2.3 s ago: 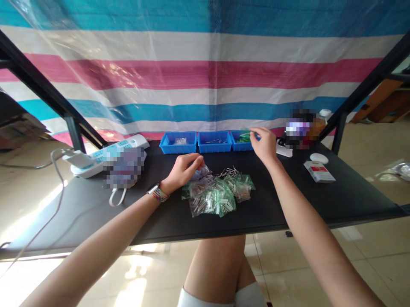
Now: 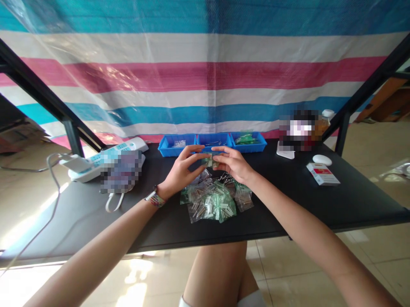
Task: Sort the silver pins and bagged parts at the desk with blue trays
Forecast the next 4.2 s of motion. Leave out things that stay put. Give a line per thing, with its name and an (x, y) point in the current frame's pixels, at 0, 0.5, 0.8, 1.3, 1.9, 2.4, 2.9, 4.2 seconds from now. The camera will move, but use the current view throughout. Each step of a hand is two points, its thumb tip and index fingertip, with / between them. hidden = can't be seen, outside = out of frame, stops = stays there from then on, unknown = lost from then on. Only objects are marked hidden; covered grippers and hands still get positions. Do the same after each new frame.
green bag of pins: (209, 159) (206, 161) (249, 125) (243, 139) hidden hidden hidden hidden
green bag of pins: (241, 186) (241, 186) (241, 186) (241, 186) (250, 186) (248, 164) (211, 161) (246, 138)
left hand: (205, 164)/(209, 157) (205, 160)/(201, 164) (200, 157)/(202, 160) (202, 159)/(203, 166) (203, 162)/(204, 168) (204, 163)/(207, 161) (206, 163)/(204, 164) (199, 157)/(201, 162)
right hand: (212, 157)/(212, 151) (210, 159)/(210, 158) (250, 129)/(249, 129) (247, 144)/(243, 143) (258, 193)/(246, 184) (254, 159)/(249, 158) (214, 156)/(211, 161) (254, 158)/(251, 156)

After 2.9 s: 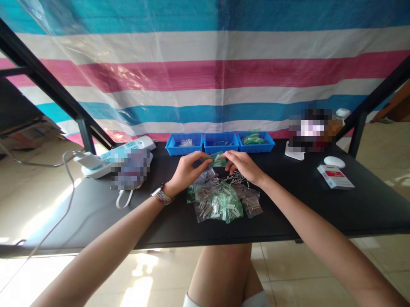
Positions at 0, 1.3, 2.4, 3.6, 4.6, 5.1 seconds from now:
green bag of pins: (218, 160) (254, 138) hidden hidden hidden hidden
clear bag of pins: (252, 204) (252, 204) (229, 168) (191, 142) (192, 142) hidden
clear bag of pins: hidden hidden (247, 199) (247, 199) (259, 226) (217, 161)
left hand: (212, 163)/(211, 163) (206, 156)/(208, 161) (218, 171)/(219, 153) (196, 147)/(194, 141) (194, 150)/(195, 143) (216, 167)/(218, 159)
right hand: (221, 155)/(218, 160) (262, 158)/(258, 156) (225, 163)/(229, 156) (228, 166)/(226, 170) (263, 224)/(257, 217) (212, 160)/(213, 153)

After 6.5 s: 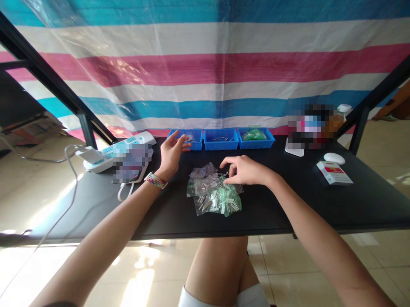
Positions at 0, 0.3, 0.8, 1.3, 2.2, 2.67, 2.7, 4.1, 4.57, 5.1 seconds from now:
green bag of pins: (227, 187) (231, 176) (221, 156) (220, 152) (217, 154) (266, 126) (260, 127) (256, 134) hidden hidden
clear bag of pins: hidden hidden hidden hidden hidden hidden hidden (212, 161) (213, 156) (189, 139)
left hand: (186, 136)/(182, 131) (192, 143)/(190, 132) (212, 156)/(214, 156) (213, 157)/(213, 154) (215, 160)/(209, 164) (211, 157)/(206, 167) (211, 158)/(207, 167) (210, 157)/(210, 151) (210, 153)/(209, 154) (187, 138)/(185, 130)
right hand: (225, 184)/(221, 171) (228, 175)/(221, 167) (229, 150)/(223, 151) (225, 159)/(219, 150) (216, 158)/(214, 157) (260, 126)/(260, 120) (258, 129)/(259, 123) (216, 158)/(213, 157) (218, 155)/(216, 152) (207, 189)/(203, 189)

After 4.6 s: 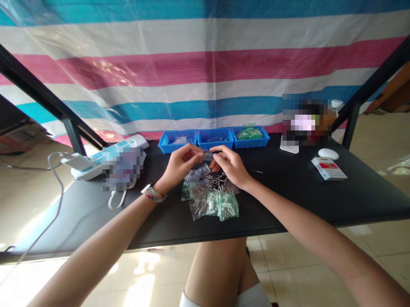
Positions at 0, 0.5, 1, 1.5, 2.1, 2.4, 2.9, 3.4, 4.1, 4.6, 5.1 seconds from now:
clear bag of pins: (208, 157) (181, 141) hidden hidden hidden hidden hidden hidden hidden hidden hidden
clear bag of pins: hidden (199, 186) (214, 158) (207, 156) (197, 148) (185, 138) hidden hidden hidden hidden hidden
clear bag of pins: hidden hidden hidden hidden hidden (196, 186) (199, 169) (208, 158) (200, 151) (185, 139) hidden
left hand: (204, 154)/(202, 155) (179, 139)/(177, 131) (208, 161)/(213, 156) (208, 158)/(206, 150) (196, 149)/(194, 147) (181, 139)/(177, 135) (197, 153)/(199, 144) (204, 157)/(205, 153) (200, 152)/(200, 149) (175, 136)/(167, 128) (182, 145)/(180, 134)
right hand: (212, 156)/(210, 153) (202, 191)/(198, 192) (214, 152)/(213, 147) (212, 157)/(210, 151) (209, 162)/(207, 156) (199, 197)/(195, 194) (205, 165)/(203, 167) (211, 155)/(210, 156) (214, 154)/(212, 151) (207, 176)/(200, 172) (209, 174)/(207, 176)

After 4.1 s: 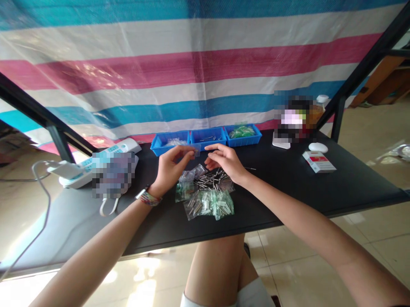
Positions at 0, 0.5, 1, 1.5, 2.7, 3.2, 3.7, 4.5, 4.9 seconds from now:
clear bag of pins: (193, 153) (178, 141) hidden hidden hidden hidden hidden hidden hidden
clear bag of pins: hidden hidden hidden (204, 176) (206, 158) (197, 156) (179, 143) (179, 141) hidden
left hand: (193, 153)/(193, 150) (167, 139)/(160, 131) (175, 147)/(173, 136) (175, 149)/(176, 141) (203, 165)/(206, 160) (193, 155)/(198, 150) (180, 144)/(182, 142) (174, 147)/(176, 142) (174, 149)/(176, 143)
right hand: (207, 154)/(205, 151) (202, 177)/(195, 173) (204, 175)/(202, 177) (204, 178)/(199, 174) (207, 151)/(205, 151) (205, 157)/(206, 152) (207, 163)/(198, 163) (216, 161)/(206, 162) (223, 158)/(215, 161)

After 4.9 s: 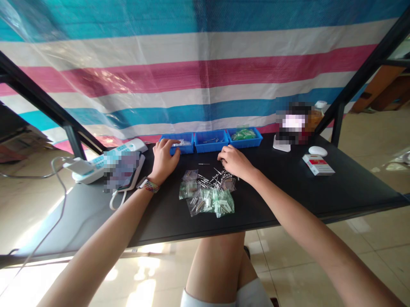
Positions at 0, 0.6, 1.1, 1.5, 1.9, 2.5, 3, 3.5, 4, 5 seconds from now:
silver pin: (219, 160) (207, 157) (205, 158) (206, 157) (205, 158) (220, 142) hidden hidden hidden hidden
silver pin: (204, 164) (204, 164) (204, 164) (204, 164) (204, 164) (204, 166) (198, 159) (205, 155) (205, 154) (209, 143)
left hand: (178, 149)/(180, 144) (203, 163)/(205, 159) (201, 160)/(200, 162) (201, 161)/(200, 160) (201, 160)/(201, 164) (203, 167)/(205, 167) (198, 160)/(196, 159) (202, 158)/(199, 159) (202, 157)/(199, 157) (195, 153)/(197, 163)
right hand: (224, 159)/(217, 162) (211, 158)/(207, 157) (207, 161)/(211, 159) (208, 156)/(211, 159) (207, 160)/(212, 158) (224, 145)/(220, 143) (208, 162)/(208, 158) (206, 159)/(209, 158) (207, 153)/(212, 160) (212, 145)/(215, 145)

